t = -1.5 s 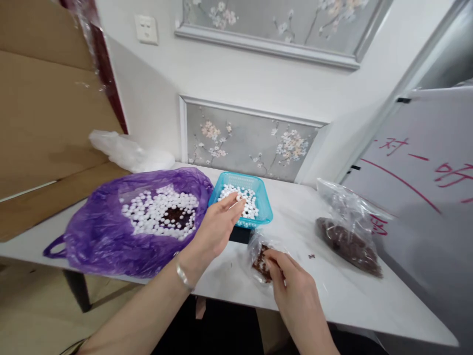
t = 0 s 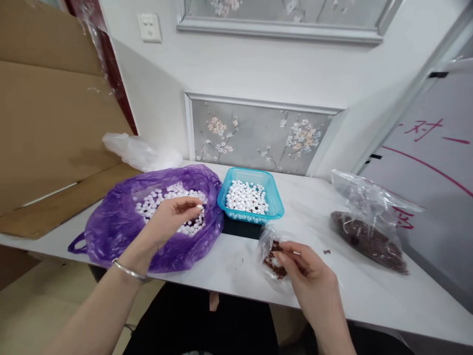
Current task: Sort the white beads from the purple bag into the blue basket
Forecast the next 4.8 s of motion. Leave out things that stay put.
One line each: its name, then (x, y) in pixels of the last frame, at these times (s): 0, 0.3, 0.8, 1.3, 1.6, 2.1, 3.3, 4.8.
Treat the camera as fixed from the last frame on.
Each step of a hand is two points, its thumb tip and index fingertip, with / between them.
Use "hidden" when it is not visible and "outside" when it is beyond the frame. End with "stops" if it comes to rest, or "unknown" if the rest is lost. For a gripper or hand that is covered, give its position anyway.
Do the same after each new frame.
white bead: (200, 207) (248, 236) (264, 248) (266, 253) (265, 256) (264, 258) (261, 245) hidden
small brown bead cap: hidden (272, 258) (271, 258) (270, 259) (271, 258) (271, 259) (258, 248) hidden
left hand: (203, 210)/(203, 206) (250, 234)/(253, 232) (268, 249)/(270, 247) (269, 254)/(271, 250) (269, 257)/(272, 254) (271, 259)/(273, 258) (259, 247)/(260, 239) unknown
right hand: (281, 253)/(278, 251) (277, 256)/(275, 258) (274, 263)/(274, 264) (272, 263)/(272, 267) (271, 262)/(271, 267) (266, 263)/(272, 264) (293, 263)/(281, 258) unknown

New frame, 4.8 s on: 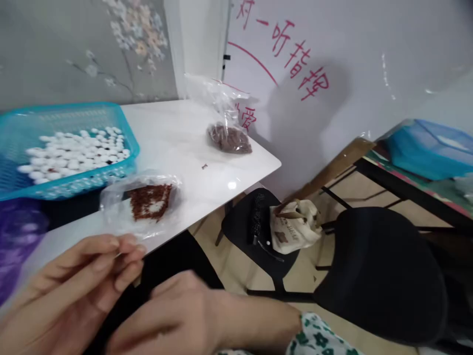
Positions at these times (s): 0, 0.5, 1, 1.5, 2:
white bead: hidden hidden hidden (69, 270) outside

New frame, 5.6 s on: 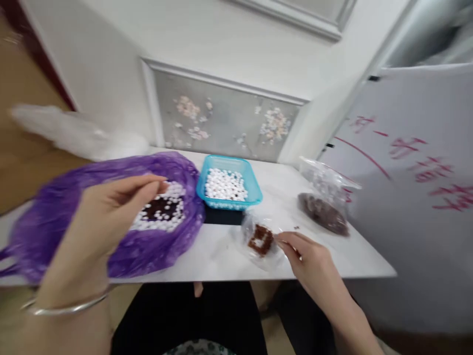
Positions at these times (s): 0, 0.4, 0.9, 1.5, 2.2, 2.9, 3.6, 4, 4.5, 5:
white bead: hidden hidden hidden (194, 201) (256, 241) (246, 240) (245, 243) (243, 247) (243, 251) (242, 244)
small brown bead cap: hidden hidden hidden hidden (265, 250) (253, 246) (248, 252) (245, 255) (244, 252) (243, 249)
right hand: (287, 243)/(281, 242) (262, 245)/(256, 252) (258, 244)/(253, 249) (265, 238)/(262, 238) (268, 251)/(272, 249) (254, 248)/(254, 246) (250, 251)/(248, 259) (246, 253)/(248, 261) (245, 253)/(247, 262) (244, 251)/(244, 254)

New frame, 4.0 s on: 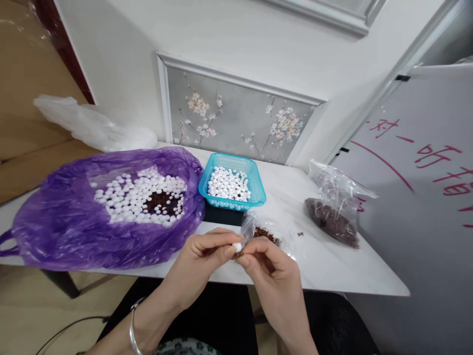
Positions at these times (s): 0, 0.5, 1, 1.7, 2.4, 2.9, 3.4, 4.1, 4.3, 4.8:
white bead: (236, 248) (236, 251) (235, 243) (229, 240) hidden hidden hidden hidden hidden hidden
white bead: hidden hidden hidden hidden hidden hidden hidden (171, 222) (191, 238) (217, 247)
small brown bead cap: hidden hidden hidden hidden hidden hidden hidden (254, 238) (240, 253) (224, 256)
left hand: (237, 247)/(243, 243) (236, 251)/(244, 247) (235, 242)/(239, 239) (233, 241)/(234, 235) (226, 183)/(232, 181) (161, 184)/(166, 184) (157, 223)/(170, 223) (168, 223)/(177, 213) (189, 237)/(195, 230) (218, 248)/(220, 237)
right hand: (239, 253)/(240, 262) (238, 254)/(239, 263) (237, 251)/(237, 254) (259, 257)/(251, 269) (253, 245)/(246, 248) (255, 241)/(250, 252) (254, 243)/(250, 251) (256, 246)/(255, 241) (244, 254)/(245, 254) (230, 256)/(230, 257)

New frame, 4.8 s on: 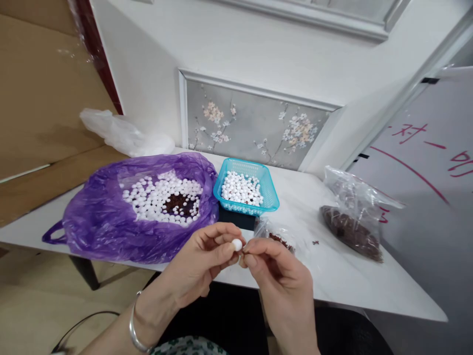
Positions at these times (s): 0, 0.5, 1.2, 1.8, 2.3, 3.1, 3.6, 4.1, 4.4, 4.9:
white bead: (236, 245) (236, 249) (231, 239) (229, 244) (226, 236) (238, 172) hidden hidden hidden hidden
small brown bead cap: (242, 253) (240, 254) (230, 242) (227, 241) (225, 240) hidden hidden hidden hidden hidden
left hand: (238, 245)/(239, 235) (238, 249)/(238, 244) (229, 239)/(233, 236) (237, 247)/(239, 243) (234, 242)/(232, 229) (240, 162)/(251, 172) (248, 177)/(243, 161) (176, 217)/(185, 220) (177, 219)/(186, 221) (228, 229)/(230, 224)
right hand: (248, 255)/(248, 255) (246, 254)/(243, 259) (254, 249)/(252, 243) (254, 252)/(246, 254) (275, 250)/(267, 249) (264, 251)/(256, 252) (269, 248)/(259, 249) (265, 254)/(260, 261) (265, 253)/(258, 261) (276, 246)/(269, 244)

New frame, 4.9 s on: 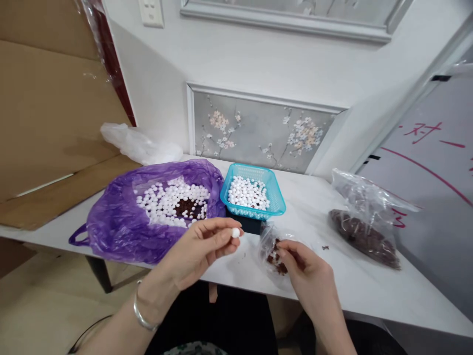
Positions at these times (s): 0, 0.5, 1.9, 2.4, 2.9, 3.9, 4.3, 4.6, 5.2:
white bead: (236, 233) (246, 241) (251, 257) (242, 242) (242, 247) (251, 197) hidden hidden hidden
left hand: (234, 232)/(236, 227) (249, 239)/(252, 237) (254, 261)/(256, 255) (245, 254)/(246, 240) (245, 251)/(248, 243) (255, 199)/(258, 192) (202, 206)/(210, 210) (191, 227)/(199, 231) (242, 236)/(244, 236)
right hand: (282, 249)/(276, 248) (269, 258)/(267, 261) (258, 259)/(257, 264) (284, 253)/(281, 242) (277, 257)/(270, 253) (274, 258)/(267, 263) (274, 260)/(264, 266) (268, 252)/(261, 259) (275, 250)/(274, 259)

